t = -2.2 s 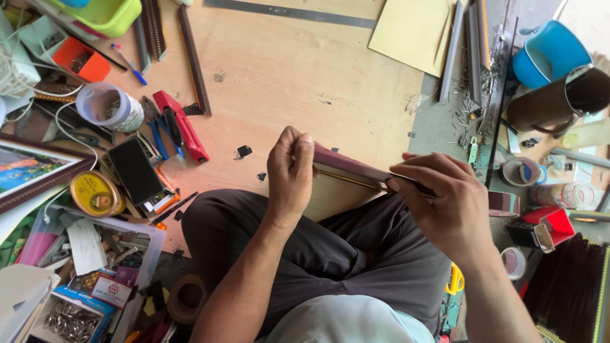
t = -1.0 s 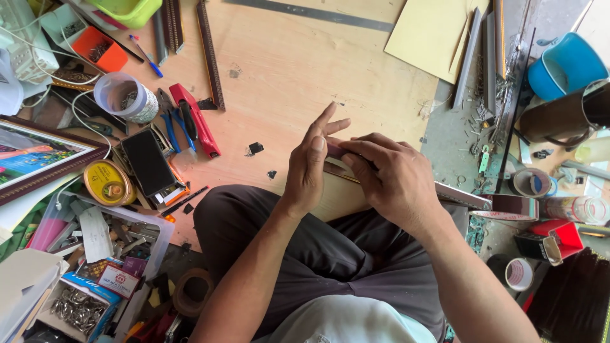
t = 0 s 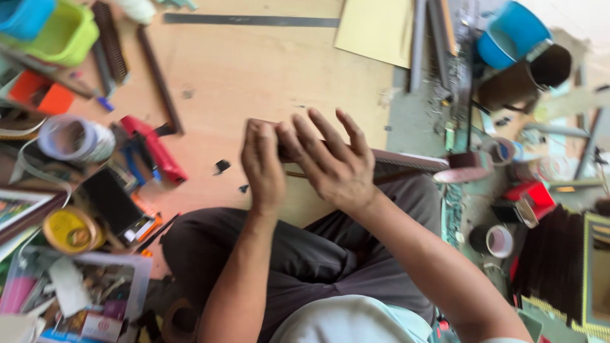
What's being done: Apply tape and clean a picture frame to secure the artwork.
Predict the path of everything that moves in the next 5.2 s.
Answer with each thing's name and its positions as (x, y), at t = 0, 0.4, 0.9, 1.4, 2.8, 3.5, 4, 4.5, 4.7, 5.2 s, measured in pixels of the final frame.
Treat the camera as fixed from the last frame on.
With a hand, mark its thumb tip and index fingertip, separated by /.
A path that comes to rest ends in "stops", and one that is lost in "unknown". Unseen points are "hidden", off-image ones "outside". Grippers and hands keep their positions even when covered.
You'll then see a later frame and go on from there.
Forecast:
maroon picture frame: (329, 176) (336, 160) (307, 175) (319, 182) (329, 174) stops
maroon tape roll: (464, 167) (464, 167) (464, 167) (464, 167) (464, 167) (514, 160) (515, 152) (512, 134) (490, 137) (479, 143)
yellow-handled scissors: (450, 255) (450, 255) (450, 255) (450, 255) (450, 255) (462, 237) (461, 247) (441, 241) (437, 243) (439, 263)
wooden-handled hammer: hidden hidden (478, 239) (478, 239) (498, 228) (482, 235) stops
left hand: (262, 128)/(281, 134) (257, 116)/(271, 121) (249, 167)/(256, 163) (261, 151)/(261, 167) (434, 131)/(425, 122) (474, 113)/(448, 111) (458, 141)/(452, 141) (459, 144)/(460, 143) (450, 147)/(452, 141) (456, 139)/(457, 140)
right hand: (298, 151)/(290, 123) (415, 160)/(428, 136) (415, 174)/(434, 157) (418, 180)/(433, 159) (499, 261)/(514, 254) (475, 249)/(499, 237) (482, 242)/(496, 241) (467, 254)/(462, 252) (456, 271)/(448, 255) (471, 311)/(448, 279)

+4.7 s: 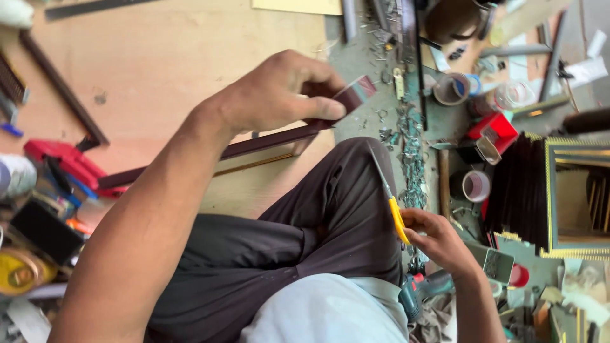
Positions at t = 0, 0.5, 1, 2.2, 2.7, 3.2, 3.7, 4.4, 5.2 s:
maroon picture frame: (234, 157) (234, 157) (234, 157) (234, 157) (234, 157) (234, 157) (239, 142) (227, 143) (230, 140)
maroon tape roll: (345, 100) (360, 105) (363, 108) (336, 41) (357, 92) (400, 149) (421, 198) stops
yellow-handled scissors: (393, 202) (383, 228) (379, 219) (411, 181) (398, 190) stops
left hand: (337, 112)/(344, 103) (339, 102)/(349, 100) (342, 106)/(349, 108) (333, 67)/(332, 56) (352, 106)/(349, 97) (327, 145)/(338, 72) (282, 121)/(328, 99) (310, 116)/(320, 77) (298, 109)/(315, 97)
right hand: (402, 232)/(396, 216) (397, 282)/(382, 249) (389, 270)/(374, 242) (408, 203)/(420, 198) (400, 142)/(423, 108) (397, 165)/(406, 160) (398, 175)/(414, 160) (360, 177)/(375, 150) (374, 181)/(390, 155)

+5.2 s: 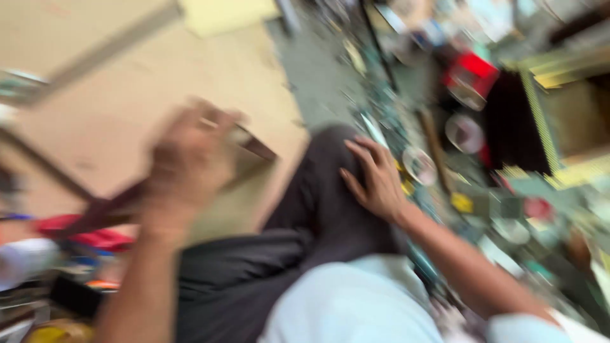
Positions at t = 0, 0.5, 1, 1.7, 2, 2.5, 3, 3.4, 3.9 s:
maroon picture frame: (191, 176) (170, 181) (149, 179) (112, 187) (53, 216) (116, 214) (128, 223) (140, 209) (108, 240)
grey cleaning cloth: (448, 322) (432, 254) (424, 220) (38, 170) (143, 182) (250, 194) (286, 208) (72, 195) (234, 154)
left hand: (227, 135)/(238, 119) (202, 133)/(206, 107) (43, 179)/(27, 174) (49, 174)/(53, 173) (79, 164)/(72, 173) (4, 159)/(21, 168) outside (122, 160)/(116, 141) (157, 210)/(168, 174)
right hand: (345, 174)/(351, 144) (451, 291)/(448, 259) (436, 222)/(426, 213) (122, 173)/(108, 152) unknown

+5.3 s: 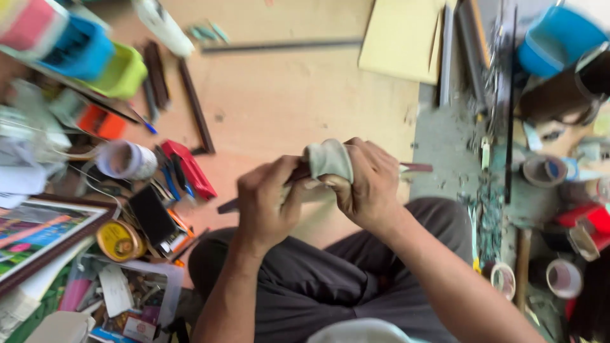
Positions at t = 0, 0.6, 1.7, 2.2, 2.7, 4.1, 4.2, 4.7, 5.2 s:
maroon picture frame: (324, 186) (315, 178) (365, 190) (344, 156) (409, 219) (415, 252) (419, 234) (434, 242) (441, 242)
grey cleaning cloth: (330, 161) (406, 173) (404, 165) (492, 287) (493, 331) hidden hidden hidden hidden
left hand: (309, 173)/(300, 160) (247, 168)/(242, 166) (338, 182)/(333, 179) (278, 165)/(279, 155) (367, 169)/(368, 157) (354, 204)/(341, 171) (357, 196)/(344, 163) (377, 194)/(370, 159) (385, 203)/(369, 165)
right hand: (316, 173)/(334, 151) (406, 168)/(409, 160) (384, 178)/(414, 156) (493, 309)/(504, 303) outside unknown

